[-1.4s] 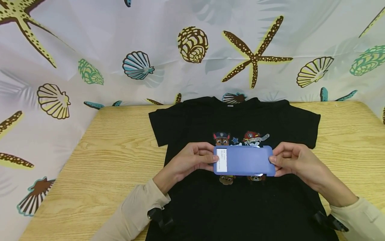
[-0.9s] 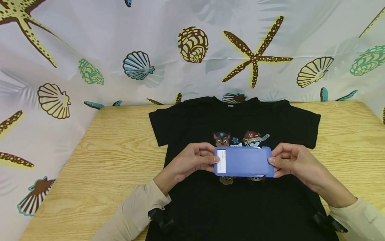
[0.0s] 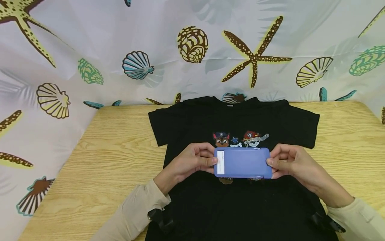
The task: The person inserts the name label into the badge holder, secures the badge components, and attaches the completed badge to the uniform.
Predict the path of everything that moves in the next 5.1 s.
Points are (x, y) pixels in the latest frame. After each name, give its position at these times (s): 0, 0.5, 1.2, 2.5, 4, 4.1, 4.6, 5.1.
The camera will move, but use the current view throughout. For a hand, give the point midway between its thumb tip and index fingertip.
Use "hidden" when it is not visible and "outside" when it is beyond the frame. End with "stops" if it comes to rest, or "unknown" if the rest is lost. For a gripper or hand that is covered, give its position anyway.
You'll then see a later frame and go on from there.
blue badge holder with name card: (242, 163) (241, 164) (242, 167) (241, 170) stops
left hand: (206, 155) (205, 157) (205, 160) (207, 162) stops
right hand: (250, 157) (249, 159) (248, 161) (243, 164) stops

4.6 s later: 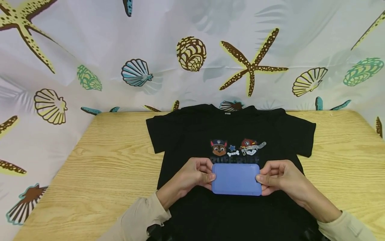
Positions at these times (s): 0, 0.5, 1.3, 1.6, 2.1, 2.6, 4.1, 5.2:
blue badge holder with name card: (236, 179) (237, 179) (235, 179) (236, 179) (235, 176) (231, 169) stops
left hand: (204, 170) (204, 170) (204, 170) (203, 170) (204, 166) (200, 160) stops
right hand: (240, 173) (240, 173) (240, 174) (239, 173) (240, 171) (243, 167) (235, 146) (236, 149)

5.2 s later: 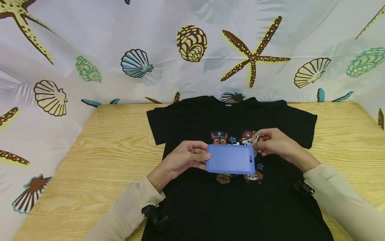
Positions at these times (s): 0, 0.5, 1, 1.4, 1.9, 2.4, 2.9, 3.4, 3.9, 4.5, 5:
blue badge holder with name card: (230, 159) (227, 152) (225, 151) (225, 151) (224, 150) (227, 153) (229, 161) (228, 175) (231, 181) (228, 195) (222, 203)
metal badge clip with clear strap: (253, 140) (254, 140) (258, 148) (257, 147) (256, 151) (257, 152) (253, 155) (247, 166) (245, 169) (244, 163) (240, 164)
left hand: (199, 150) (197, 147) (195, 145) (196, 145) (195, 144) (197, 147) (203, 151) (218, 163) (220, 165) (222, 171) (222, 172)
right hand: (236, 141) (241, 136) (245, 143) (244, 144) (244, 147) (243, 148) (242, 150) (236, 156) (234, 157) (227, 153) (222, 155)

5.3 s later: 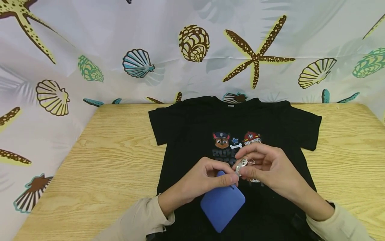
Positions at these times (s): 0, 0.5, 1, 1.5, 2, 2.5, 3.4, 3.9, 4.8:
blue badge holder with name card: (223, 203) (223, 205) (222, 206) (221, 207) (216, 210) (211, 205) (248, 191) (239, 201) (242, 204)
metal badge clip with clear strap: (242, 165) (241, 169) (241, 172) (241, 172) (240, 170) (238, 167) (251, 167) (241, 176) (241, 179)
left hand: (223, 174) (222, 174) (222, 177) (223, 178) (221, 175) (215, 168) (223, 162) (223, 161) (218, 161)
right hand: (224, 158) (224, 163) (225, 166) (225, 167) (225, 163) (229, 160) (240, 156) (231, 163) (234, 164)

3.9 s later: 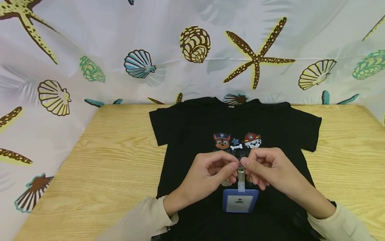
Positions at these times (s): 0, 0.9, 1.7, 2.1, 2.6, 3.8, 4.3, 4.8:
blue badge holder with name card: (240, 201) (243, 204) (243, 206) (241, 211) (238, 211) (236, 188) (252, 160) (256, 159)
metal badge clip with clear strap: (241, 176) (242, 179) (241, 182) (240, 181) (238, 179) (237, 151) (245, 130) (253, 132)
left hand: (223, 161) (218, 161) (218, 163) (217, 163) (217, 160) (221, 141) (228, 123) (235, 123)
right hand: (232, 163) (234, 164) (235, 165) (234, 164) (234, 163) (240, 139) (245, 124) (243, 124)

